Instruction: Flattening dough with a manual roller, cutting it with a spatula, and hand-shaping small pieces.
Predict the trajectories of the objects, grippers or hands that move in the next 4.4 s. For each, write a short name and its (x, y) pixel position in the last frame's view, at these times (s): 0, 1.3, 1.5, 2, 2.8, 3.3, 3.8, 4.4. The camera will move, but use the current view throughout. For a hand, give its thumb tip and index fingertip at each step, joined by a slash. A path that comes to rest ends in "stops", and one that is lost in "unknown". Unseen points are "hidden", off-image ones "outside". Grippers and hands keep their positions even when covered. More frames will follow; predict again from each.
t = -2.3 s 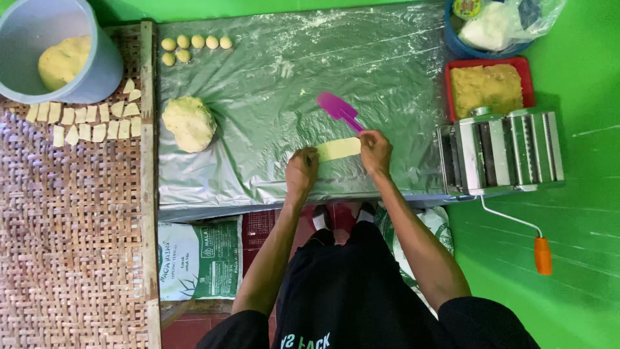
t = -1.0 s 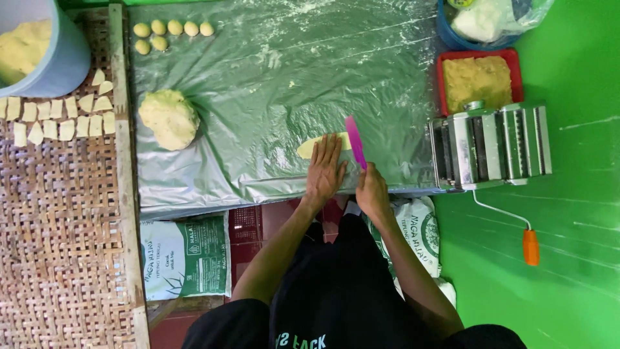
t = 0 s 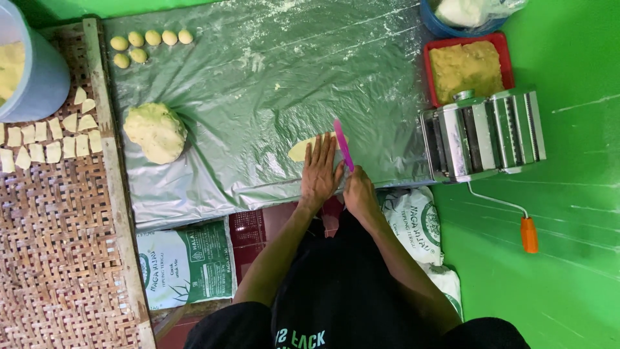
pink plastic spatula: (345, 149) (344, 153) (343, 150) (341, 145) (353, 169) (339, 153) (337, 155) (337, 158)
left hand: (345, 161)/(335, 137) (340, 160)/(331, 138) (338, 160)/(329, 139) (338, 162)/(327, 139) (331, 157)/(325, 139) stops
right hand: (352, 177)/(352, 170) (349, 181)/(350, 181) (348, 178)/(350, 177) (344, 172)/(347, 170) (359, 197)/(362, 196) (347, 182)/(347, 181) (341, 187)/(343, 183) (340, 190)/(343, 187)

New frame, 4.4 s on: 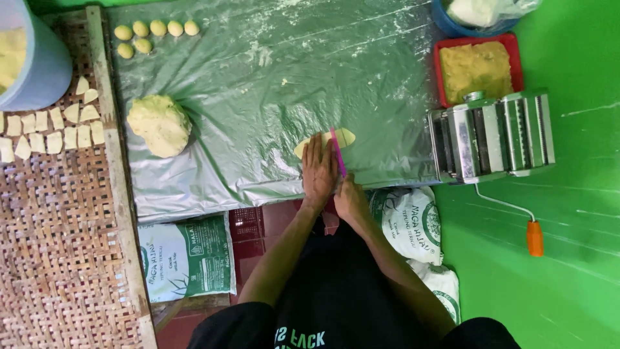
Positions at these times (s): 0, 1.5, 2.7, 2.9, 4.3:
pink plastic spatula: (339, 155) (334, 138) (352, 135) (347, 136) (336, 140)
right hand: (341, 188)/(344, 184) (339, 165)/(340, 168) (353, 163)/(352, 166) (350, 164)/(350, 169) (340, 166)/(342, 171)

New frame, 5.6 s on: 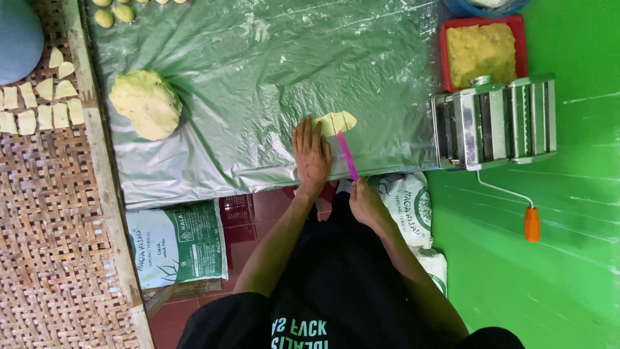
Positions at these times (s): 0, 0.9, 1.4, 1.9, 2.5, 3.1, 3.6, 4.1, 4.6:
pink plastic spatula: (347, 158) (334, 135) (332, 135) (331, 134) (329, 132) (335, 130) (334, 138) (337, 145) (329, 124)
left hand: (322, 136)/(319, 121) (324, 134)/(319, 123) (325, 133)/(319, 122) (324, 133)/(320, 123) (323, 134)/(320, 122) (313, 136)/(311, 123) (307, 140)/(304, 127) (313, 139)/(304, 126) (312, 139)/(305, 127)
right hand: (354, 185)/(355, 187) (341, 160)/(342, 162) (335, 160)/(337, 167) (335, 157)/(335, 167) (333, 156)/(333, 163) (337, 155)/(337, 162) (338, 166)/(338, 168) (343, 172)/(342, 175) (333, 150)/(333, 155)

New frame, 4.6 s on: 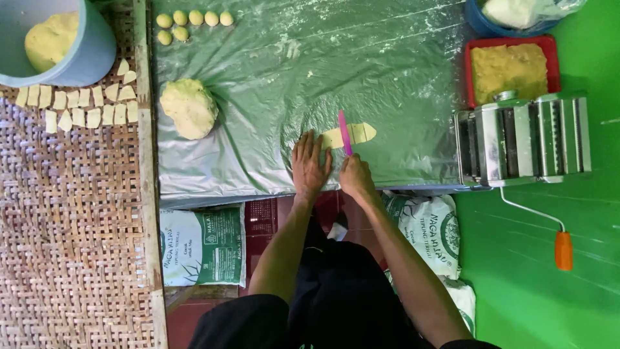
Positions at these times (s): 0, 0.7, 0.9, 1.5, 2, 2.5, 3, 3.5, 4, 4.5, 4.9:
pink plastic spatula: (346, 136) (333, 145) (332, 143) (330, 145) (331, 142) (333, 145) (330, 138) (337, 160) (332, 141) (327, 138) (326, 140)
left hand: (328, 148)/(322, 136) (326, 148)/(325, 137) (326, 147)/(325, 137) (325, 147)/(323, 137) (319, 145)/(313, 134) (318, 145)/(314, 135) (317, 143)/(313, 134) (316, 146)/(312, 135) (315, 146)/(312, 135) (316, 146)/(312, 136) (318, 141)/(312, 135)
right hand: (348, 161)/(348, 167) (335, 170)/(336, 174) (333, 170)/(335, 173) (332, 172)/(333, 175) (333, 167)/(334, 170) (333, 170)/(335, 173) (330, 163)/(333, 166) (341, 184)/(341, 187) (333, 166)/(335, 171) (330, 161)/(331, 166) (329, 163)/(331, 169)

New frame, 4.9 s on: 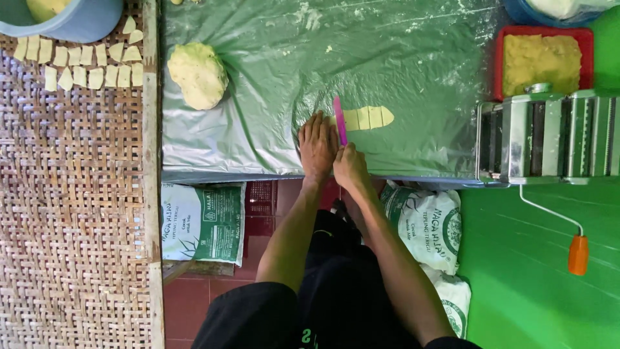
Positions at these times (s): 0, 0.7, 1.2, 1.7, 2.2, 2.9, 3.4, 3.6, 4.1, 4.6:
pink plastic spatula: (341, 124) (338, 127) (339, 130) (337, 129) (336, 116) (339, 139) (380, 139) (412, 121) (420, 97) (416, 106)
right hand: (342, 149)/(343, 155) (339, 152)/(339, 158) (339, 156)/(339, 162) (336, 155)/(336, 158) (335, 144)/(337, 147) (340, 168)/(342, 171) (377, 163)/(373, 167) (402, 142)/(408, 148) (414, 119)/(424, 113) (401, 116)/(404, 109)

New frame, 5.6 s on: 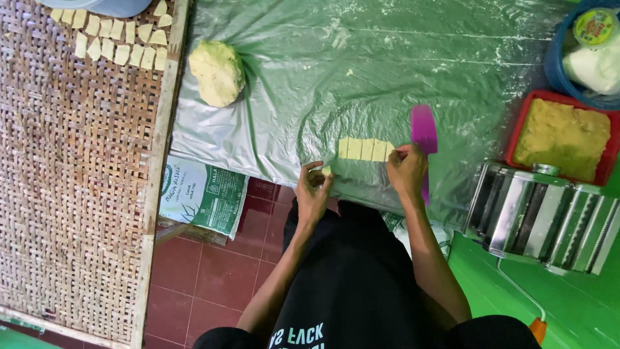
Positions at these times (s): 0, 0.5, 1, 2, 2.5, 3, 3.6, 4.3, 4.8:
small dough piece: (390, 151) (393, 153) (270, 159) (158, 128) (147, 74) (155, 104) (162, 101) (155, 105) (162, 107)
small dough piece: (326, 171) (292, 169) (245, 167) (139, 127) (109, 105) (106, 107) hidden hidden hidden
left hand: (332, 176)/(322, 164) (297, 177)/(294, 164) (243, 162)/(251, 160) (141, 131)/(143, 127) (110, 104)/(113, 98) (108, 108)/(108, 99) (135, 112)/(138, 108) (138, 111)/(141, 104) (162, 117)/(164, 116)
right hand: (394, 155)/(396, 155) (398, 156)/(400, 152) (273, 156)/(272, 148) (155, 131)/(155, 123) (145, 75)/(148, 72) (157, 105)/(157, 102) (163, 101)/(166, 97) (158, 110)/(158, 105) (163, 109)/(164, 105)

